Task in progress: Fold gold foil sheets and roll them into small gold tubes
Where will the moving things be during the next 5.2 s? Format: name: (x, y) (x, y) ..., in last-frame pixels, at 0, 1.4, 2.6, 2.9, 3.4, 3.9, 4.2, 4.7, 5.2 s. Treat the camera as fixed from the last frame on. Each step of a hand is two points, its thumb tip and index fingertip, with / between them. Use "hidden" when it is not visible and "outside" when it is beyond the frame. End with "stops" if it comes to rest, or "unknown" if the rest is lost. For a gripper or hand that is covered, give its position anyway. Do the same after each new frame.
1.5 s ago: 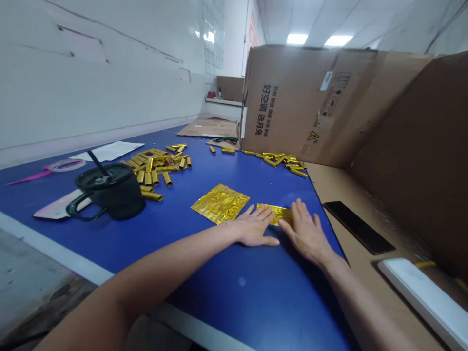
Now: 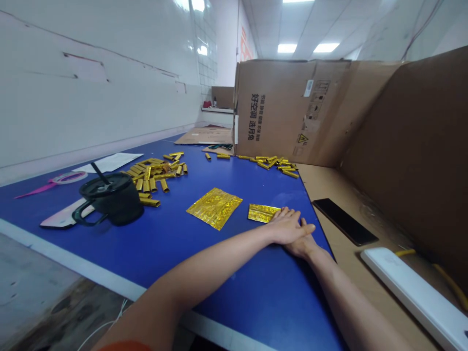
gold foil sheet with tan paper backing: (272, 214) (273, 214) (272, 222) (274, 226) (275, 225) (275, 222) (270, 220) (266, 220) (269, 216)
left hand: (311, 227)/(298, 213) (273, 233)/(267, 211) (257, 210)/(259, 205) (271, 226)/(274, 215) (286, 253)/(284, 225) (282, 250)/(282, 220) (281, 250)/(275, 216) (263, 237)/(253, 209) (314, 235)/(299, 215)
right hand: (278, 236)/(274, 217) (284, 221)/(281, 221) (290, 213)/(291, 221) (288, 214)/(289, 222) (289, 214)/(293, 223) (257, 227)/(262, 212) (265, 226)/(270, 213) (263, 229)/(273, 213) (272, 235)/(270, 216)

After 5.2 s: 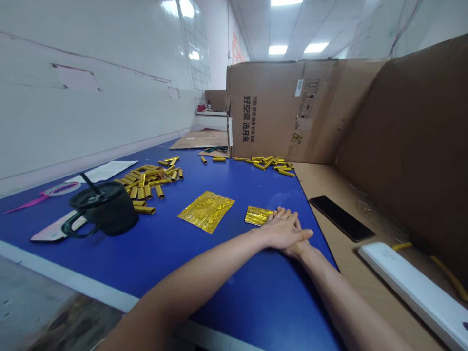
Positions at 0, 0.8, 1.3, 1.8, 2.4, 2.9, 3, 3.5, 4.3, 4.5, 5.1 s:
left hand: (312, 233)/(296, 214) (270, 236)/(266, 212) (267, 235)/(265, 212) (273, 231)/(263, 210) (295, 230)/(286, 210) unknown
right hand: (271, 235)/(268, 216) (284, 218)/(295, 210) (256, 232)/(262, 213) (274, 226)/(282, 212) (277, 232)/(280, 213) (275, 222)/(284, 210) (279, 220)/(291, 210) (261, 231)/(268, 214) (273, 224)/(284, 212) (281, 220)/(294, 212) (269, 226)/(275, 212)

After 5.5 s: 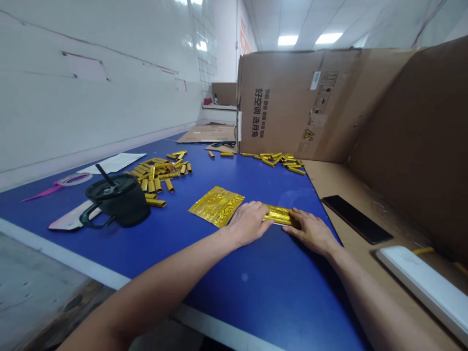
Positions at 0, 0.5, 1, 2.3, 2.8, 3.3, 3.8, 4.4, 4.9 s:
left hand: (273, 222)/(267, 218) (277, 235)/(272, 230) (276, 238)/(276, 216) (268, 230)/(268, 204) (258, 214)/(262, 208) (262, 217)/(261, 219) (260, 216)/(259, 215) stops
right hand: (284, 226)/(288, 211) (288, 220)/(288, 215) (289, 217)/(289, 214) (298, 223)/(294, 224) (299, 220)/(299, 224) (298, 222)/(304, 226) (298, 222)/(300, 226) (297, 220)/(300, 225) (297, 220)/(298, 223)

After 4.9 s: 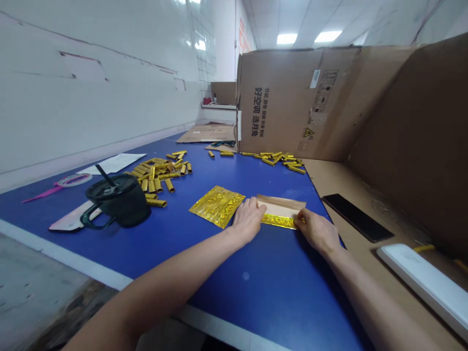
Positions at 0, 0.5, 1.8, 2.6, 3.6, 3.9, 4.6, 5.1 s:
gold foil sheet with tan paper backing: (280, 213) (281, 213) (281, 214) (279, 214) (283, 220) (284, 221) (296, 255) (277, 237)
left hand: (259, 214)/(261, 214) (264, 216)/(260, 218) (268, 220)/(265, 204) (271, 223)/(272, 209) (278, 236)/(272, 208) (280, 235)/(274, 215) (278, 250)/(292, 249) unknown
right hand: (297, 219)/(299, 221) (290, 227)/(280, 225) (271, 235)/(267, 233) (274, 232)/(270, 226) (268, 275)/(276, 258) (267, 272)/(277, 263) (284, 221)/(282, 233) (288, 224)/(286, 228)

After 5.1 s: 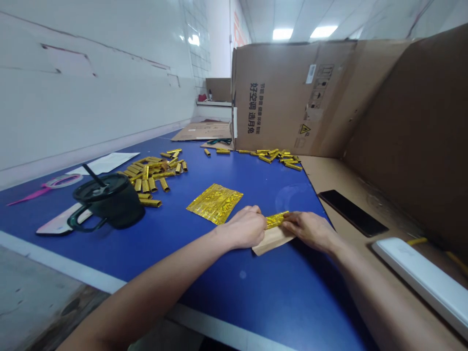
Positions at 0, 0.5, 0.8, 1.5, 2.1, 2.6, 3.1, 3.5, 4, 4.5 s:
gold foil sheet with tan paper backing: (273, 234) (273, 237) (276, 232) (274, 231) (267, 227) (265, 221) (262, 217) (265, 220) (280, 226) (289, 220)
right hand: (285, 222)/(283, 225) (279, 224)/(273, 221) (294, 241)/(282, 219) (291, 219)/(286, 225) (265, 232)/(264, 213) unknown

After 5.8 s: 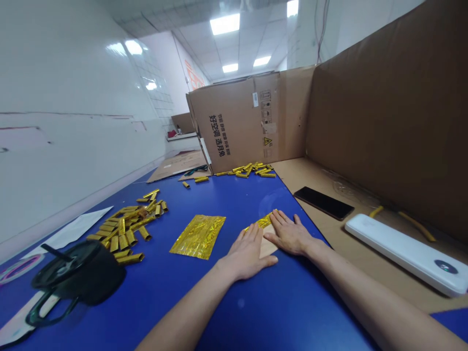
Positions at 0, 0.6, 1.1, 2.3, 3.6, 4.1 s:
gold foil sheet with tan paper backing: (265, 237) (272, 225) (256, 232) (251, 234) (257, 218) (258, 218)
left hand: (278, 261)/(264, 229) (268, 259)/(260, 227) (255, 238)/(248, 222) (266, 253)/(264, 243) (255, 248)/(256, 228) (267, 252)/(255, 227)
right hand: (265, 233)/(269, 215) (256, 240)/(256, 220) (259, 241)/(266, 225) (263, 227)/(267, 233) (255, 247)/(250, 230) (264, 237)/(267, 225)

